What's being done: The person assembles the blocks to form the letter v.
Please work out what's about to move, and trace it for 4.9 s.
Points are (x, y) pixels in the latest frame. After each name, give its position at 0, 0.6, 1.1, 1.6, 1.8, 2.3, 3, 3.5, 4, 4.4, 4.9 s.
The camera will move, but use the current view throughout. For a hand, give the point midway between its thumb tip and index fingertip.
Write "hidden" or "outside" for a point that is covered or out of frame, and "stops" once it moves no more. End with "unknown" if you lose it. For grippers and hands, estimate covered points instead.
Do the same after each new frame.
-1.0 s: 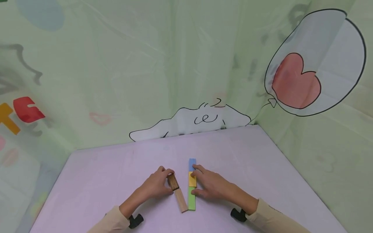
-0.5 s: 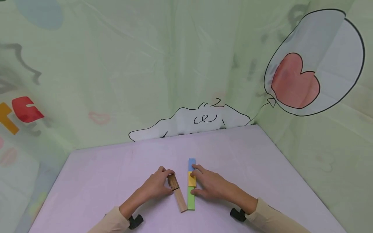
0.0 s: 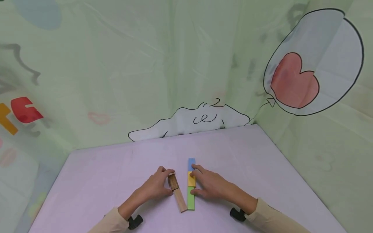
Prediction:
red block: hidden (156, 185) (156, 185) (156, 187) (156, 187) (157, 187) (155, 179) (156, 176) (159, 171) (161, 169) (166, 168)
left hand: (183, 182) (172, 181) (167, 186) (166, 188) (165, 187) (166, 187) (165, 180) (166, 176) (168, 171) (171, 169) (176, 169)

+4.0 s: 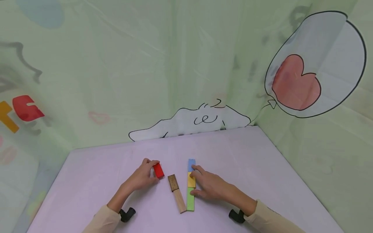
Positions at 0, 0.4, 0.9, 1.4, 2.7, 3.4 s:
red block: (159, 171) (161, 170) (167, 169) stops
left hand: (168, 171) (171, 169) (176, 170) stops

